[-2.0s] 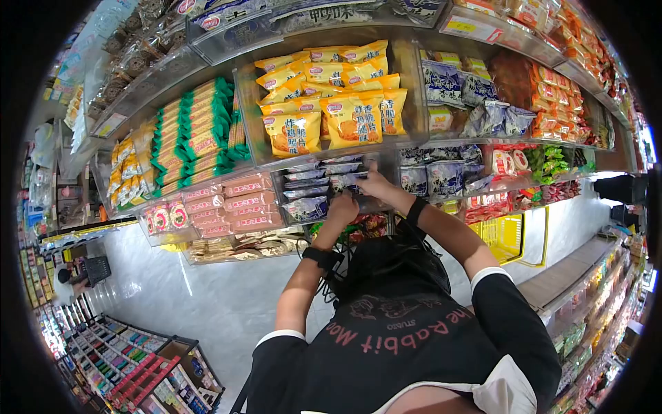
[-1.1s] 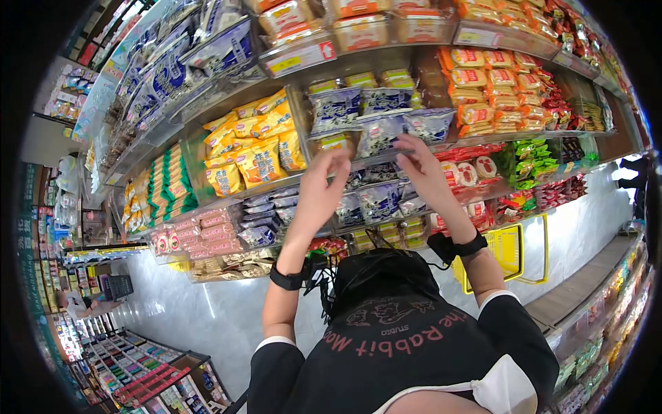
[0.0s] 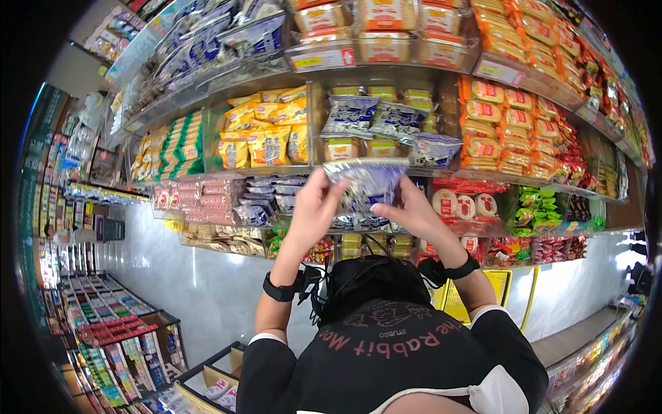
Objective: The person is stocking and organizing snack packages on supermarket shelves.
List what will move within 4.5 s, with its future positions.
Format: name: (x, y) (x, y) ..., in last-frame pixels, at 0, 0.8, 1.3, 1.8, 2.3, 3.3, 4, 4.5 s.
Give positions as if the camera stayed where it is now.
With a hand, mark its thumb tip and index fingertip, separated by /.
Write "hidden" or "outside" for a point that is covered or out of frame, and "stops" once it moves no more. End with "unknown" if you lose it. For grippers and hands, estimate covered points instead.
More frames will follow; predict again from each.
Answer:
blue and silver snack packet: (364, 184) (291, 218) (289, 212) (284, 207) (287, 206) (289, 206) (285, 204) (284, 202)
left hand: (345, 182)/(341, 177) (272, 220)/(268, 219) (273, 218)/(266, 206) (283, 225)/(281, 215) (289, 224)/(289, 226) (294, 221)/(297, 218) (294, 222)/(296, 220) (307, 222)/(315, 211)
right hand: (373, 208)/(379, 178) (296, 222)/(293, 207) (298, 212)/(300, 205) (298, 207)/(297, 203) (302, 202)/(300, 197) (303, 188)/(314, 196) (292, 193)/(302, 198) (355, 183)/(352, 178)

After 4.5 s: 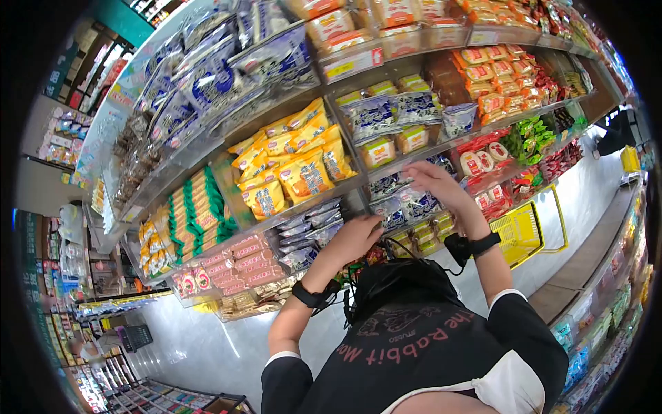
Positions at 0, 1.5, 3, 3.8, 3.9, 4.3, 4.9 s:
blue and silver snack packet: (458, 119) (450, 160) (339, 242) (332, 244) stops
left hand: (382, 231)/(382, 218) (442, 130)/(436, 134) (322, 259)/(323, 258) (330, 261)/(329, 258) (333, 258)/(333, 252) (339, 248)/(337, 245) (396, 201)/(390, 200)
right hand: (414, 174)/(405, 171) (463, 180)/(449, 159) (347, 244)/(346, 239) (342, 249)/(341, 230) (340, 251)/(341, 230) (338, 244)/(340, 229) (401, 189)/(397, 190)

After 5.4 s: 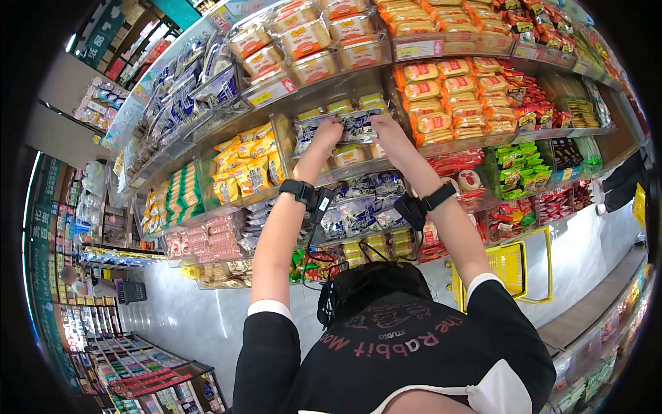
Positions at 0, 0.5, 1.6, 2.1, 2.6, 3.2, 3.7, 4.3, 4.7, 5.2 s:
left hand: (340, 128)/(344, 124) (345, 117)/(349, 122) (270, 304)/(276, 301) (291, 311)/(297, 303) (286, 328)/(296, 314) (281, 317)/(288, 311) (275, 299)/(292, 301) (294, 293)/(305, 287) (303, 279)/(313, 272) (309, 262)/(315, 257)
right hand: (374, 122)/(367, 122) (383, 126)/(372, 129) (321, 300)/(324, 280) (318, 316)/(314, 299) (304, 334)/(291, 316) (292, 336)/(279, 319) (295, 335)/(280, 318) (388, 280)/(393, 279) (368, 286)/(362, 276) (364, 263)/(363, 260)

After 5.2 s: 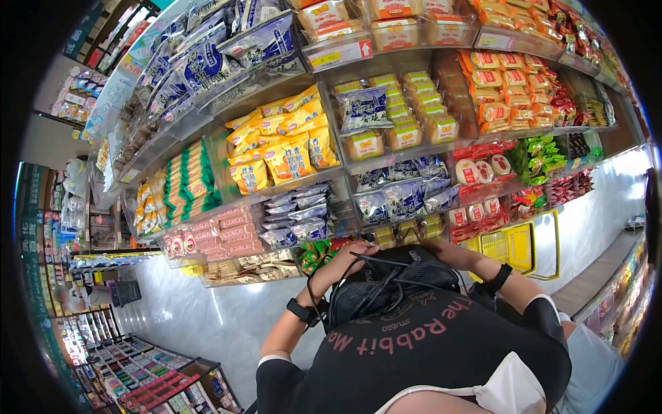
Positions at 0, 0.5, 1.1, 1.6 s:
left hand: (372, 257)/(379, 250) (379, 250)/(392, 238) (384, 246)/(391, 239) (380, 245)/(397, 234)
right hand: (426, 253)/(421, 248) (430, 244)/(430, 239) (457, 271)/(455, 267) (466, 308)/(457, 309)

